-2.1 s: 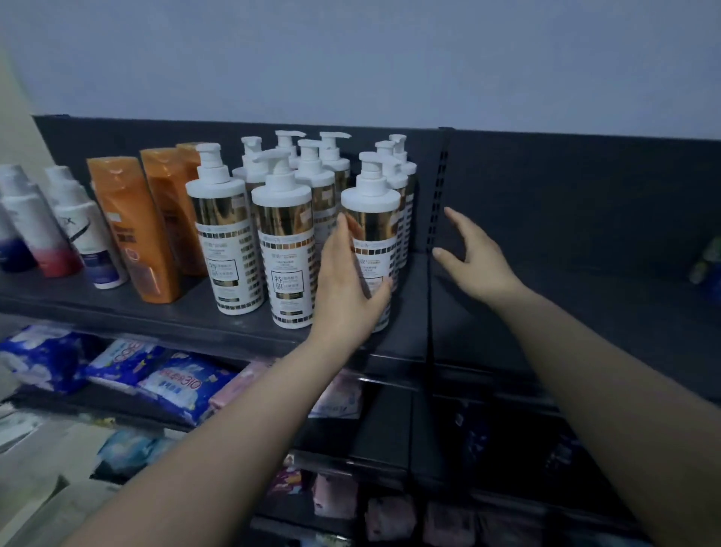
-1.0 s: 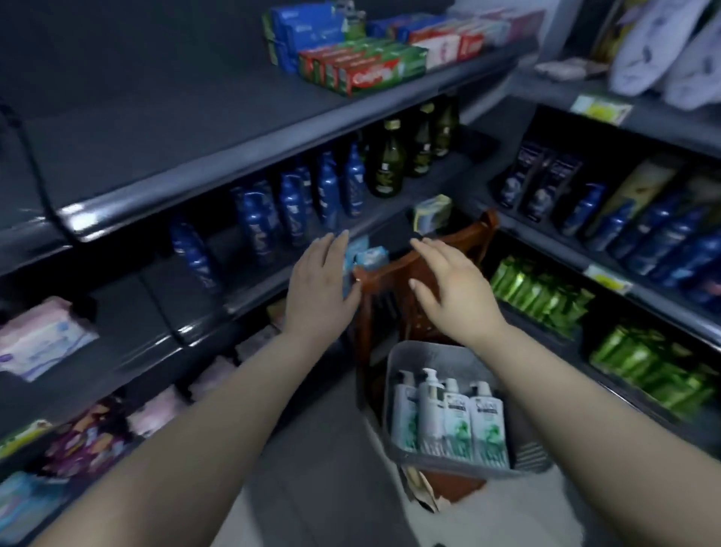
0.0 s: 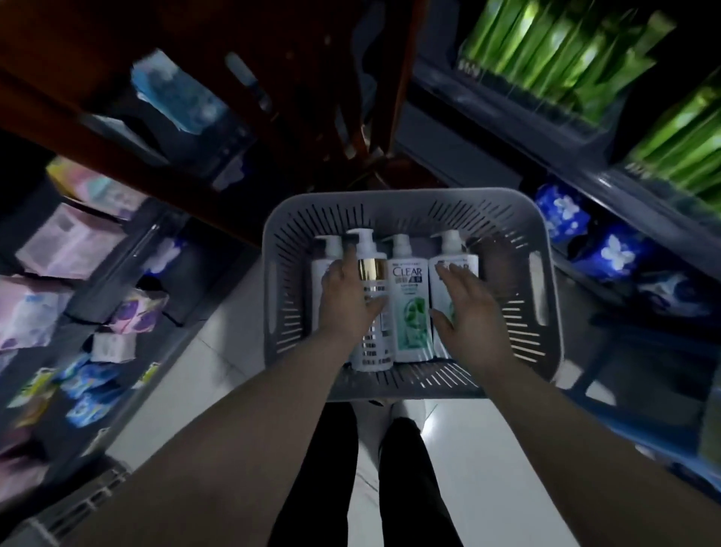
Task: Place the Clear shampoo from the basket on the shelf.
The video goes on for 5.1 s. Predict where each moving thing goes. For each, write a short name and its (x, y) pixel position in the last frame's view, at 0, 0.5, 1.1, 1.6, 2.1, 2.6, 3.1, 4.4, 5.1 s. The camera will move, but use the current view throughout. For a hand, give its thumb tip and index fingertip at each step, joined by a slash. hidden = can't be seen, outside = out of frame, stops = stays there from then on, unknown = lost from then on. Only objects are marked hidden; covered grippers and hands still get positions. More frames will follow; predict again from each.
white and gold pump bottle: (371, 310) (371, 307) (402, 275) (361, 280) (350, 286) (272, 305) hidden hidden hidden
white and green Clear shampoo bottle: (449, 299) (449, 299) (449, 299) (453, 300) (440, 302) (458, 282) hidden hidden hidden
left hand: (385, 294)/(345, 244) (393, 275)/(347, 258) (412, 254)/(389, 220) (382, 272)/(356, 235) (370, 275)/(345, 237) (306, 271)/(250, 199) unknown
right hand: (432, 311)/(440, 268) (426, 302)/(436, 262) (392, 310)/(406, 261) (435, 297)/(477, 250) (419, 298)/(445, 282) (434, 296)/(474, 234) unknown

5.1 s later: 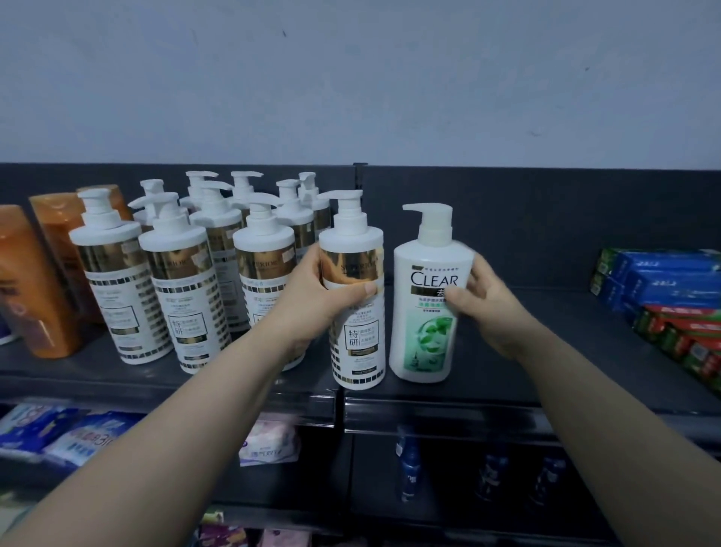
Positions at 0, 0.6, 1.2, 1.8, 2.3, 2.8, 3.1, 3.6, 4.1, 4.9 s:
white and gold pump bottle: (355, 305) (358, 237) (380, 196) (366, 215) (351, 232) (334, 234) (329, 234) (324, 234) (325, 234) (323, 242)
white and gold pump bottle: (296, 231) (296, 231) (296, 231) (296, 231) (296, 231) (296, 231) (296, 231) (296, 231) (296, 231) (292, 248)
white and gold pump bottle: (317, 220) (317, 220) (317, 220) (317, 220) (317, 214) (308, 218) (306, 221) (307, 222) (308, 226) (293, 205)
left hand: (374, 291)/(348, 265) (389, 222)/(351, 189) (298, 125)/(289, 94) (305, 155)/(310, 149) (307, 176)/(311, 179) (300, 180)/(302, 181) (298, 181)/(301, 180) (299, 181)/(303, 179) (295, 180)/(300, 178) (250, 204)/(271, 198)
right hand: (433, 295)/(441, 252) (353, 198)/(346, 169) (375, 162)/(375, 141) (362, 199)/(364, 177) (348, 218)/(347, 196) (326, 218)/(327, 201) (322, 216)/(322, 200) (327, 221)/(316, 202) (331, 224)/(327, 192) (289, 186)/(265, 169)

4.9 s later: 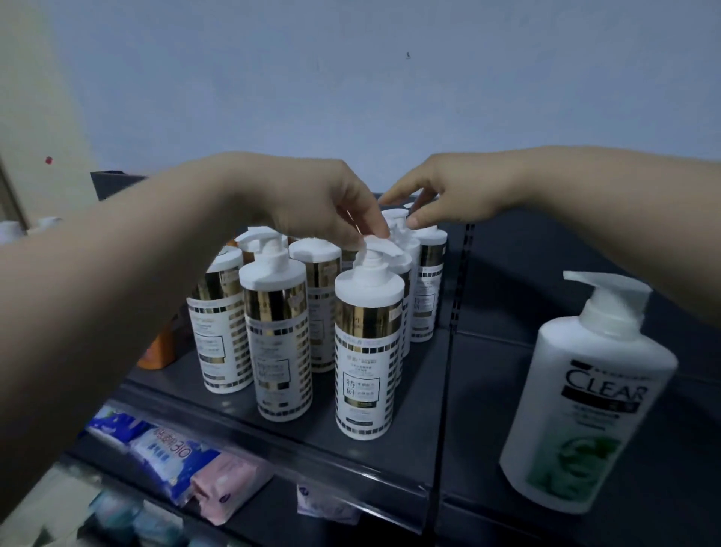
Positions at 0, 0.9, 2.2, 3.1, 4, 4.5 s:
white and green Clear shampoo bottle: (584, 406) (584, 406) (584, 406) (503, 378) (525, 512) (525, 512)
white and gold pump bottle: (366, 350) (346, 350) stops
white and gold pump bottle: (401, 305) (390, 321) (395, 317) stops
left hand: (361, 249)/(385, 243) (352, 255)/(366, 246) (524, 399)/(521, 320) (474, 457)/(457, 376) outside unknown
right hand: (404, 227)/(377, 205) (380, 230)/(371, 226) (602, 419)/(646, 337) (505, 448)/(546, 370) unknown

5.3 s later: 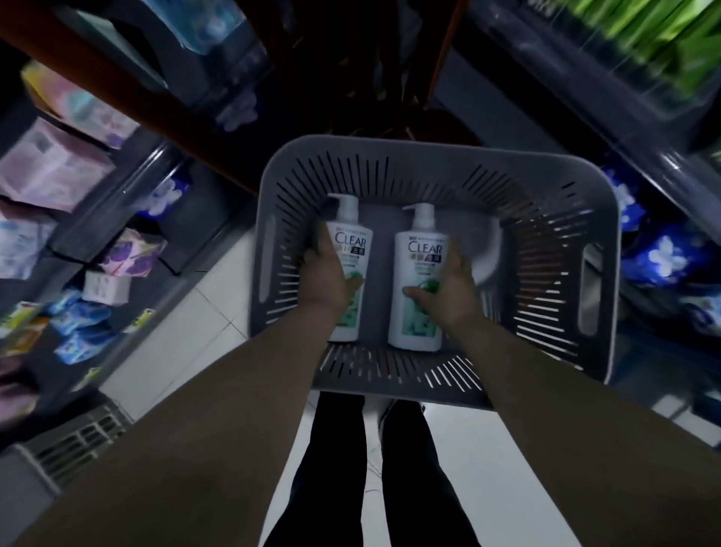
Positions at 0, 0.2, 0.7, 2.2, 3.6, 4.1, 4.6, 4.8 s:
white and green Clear shampoo bottle: (418, 288) (414, 287) (430, 280) hidden hidden hidden hidden hidden
left hand: (359, 281)/(315, 223) (368, 280)/(335, 260) (372, 278)/(333, 246) unknown
right hand: (405, 292)/(454, 235) (395, 288)/(435, 253) (413, 293)/(437, 260) unknown

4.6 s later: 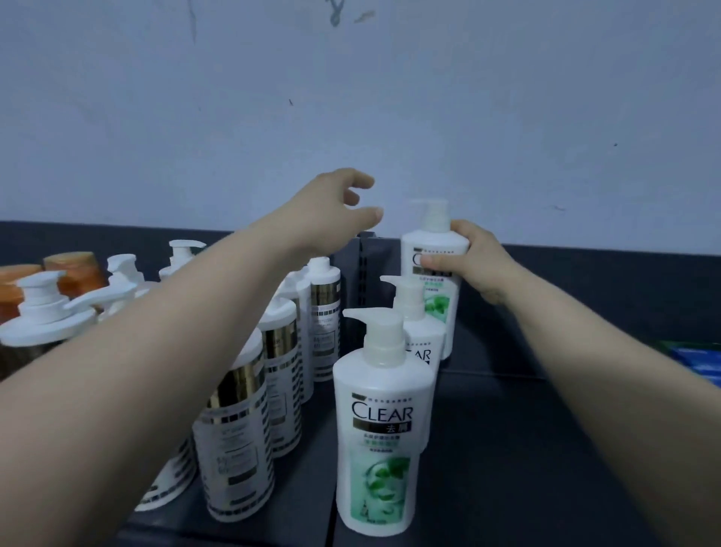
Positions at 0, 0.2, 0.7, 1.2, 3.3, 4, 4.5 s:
white and green Clear shampoo bottle: (381, 436) (381, 436) (381, 436) (368, 449) (411, 448) stops
white and green Clear shampoo bottle: (422, 355) (422, 355) (422, 355) (422, 355) (401, 341) (377, 378) (377, 378)
white and green Clear shampoo bottle: (433, 288) (427, 293) (383, 320) stops
left hand: (382, 203)/(375, 175) (373, 218)/(372, 197) (362, 230)/(366, 204) (380, 433)/(363, 374) (385, 344)/(390, 342) (340, 405)/(341, 370) (372, 478)/(361, 407)
right hand: (420, 263)/(431, 232) (410, 305)/(419, 273) (437, 297)/(443, 267) (410, 428)/(415, 378) (447, 321)/(436, 309) (464, 404)/(485, 351) (442, 459)/(487, 399)

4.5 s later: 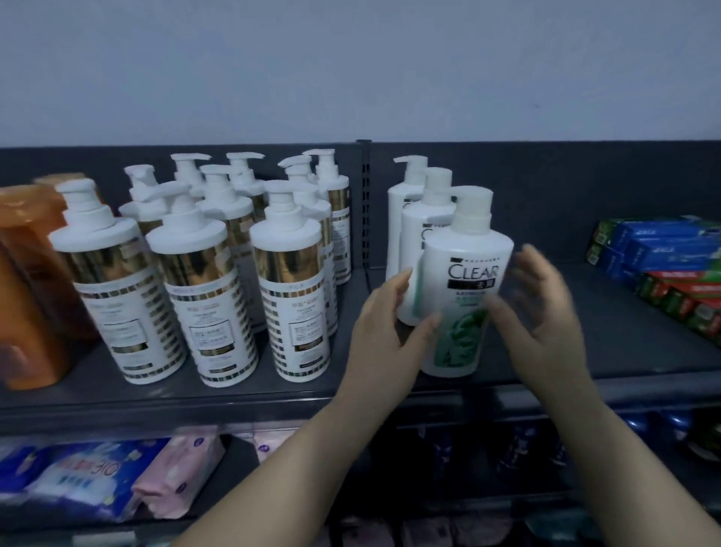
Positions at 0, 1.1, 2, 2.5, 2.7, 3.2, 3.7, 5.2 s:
white and gold pump bottle: (292, 295) (330, 298) stops
white and gold pump bottle: (322, 262) (322, 262) (310, 217) (309, 206) stops
left hand: (436, 313)/(418, 267) (342, 343)/(314, 289) (346, 337)/(318, 288) (346, 329)/(315, 278) (278, 268)/(293, 254) (291, 264)/(309, 257) (279, 265)/(300, 257) (302, 281)/(299, 262)
right hand: (487, 293)/(514, 250) (302, 96)/(298, 75) (313, 185)/(308, 179) (304, 161)/(303, 150) (289, 158)/(284, 147) (305, 179)/(299, 173) (310, 174)/(303, 169) (295, 167)/(288, 154)

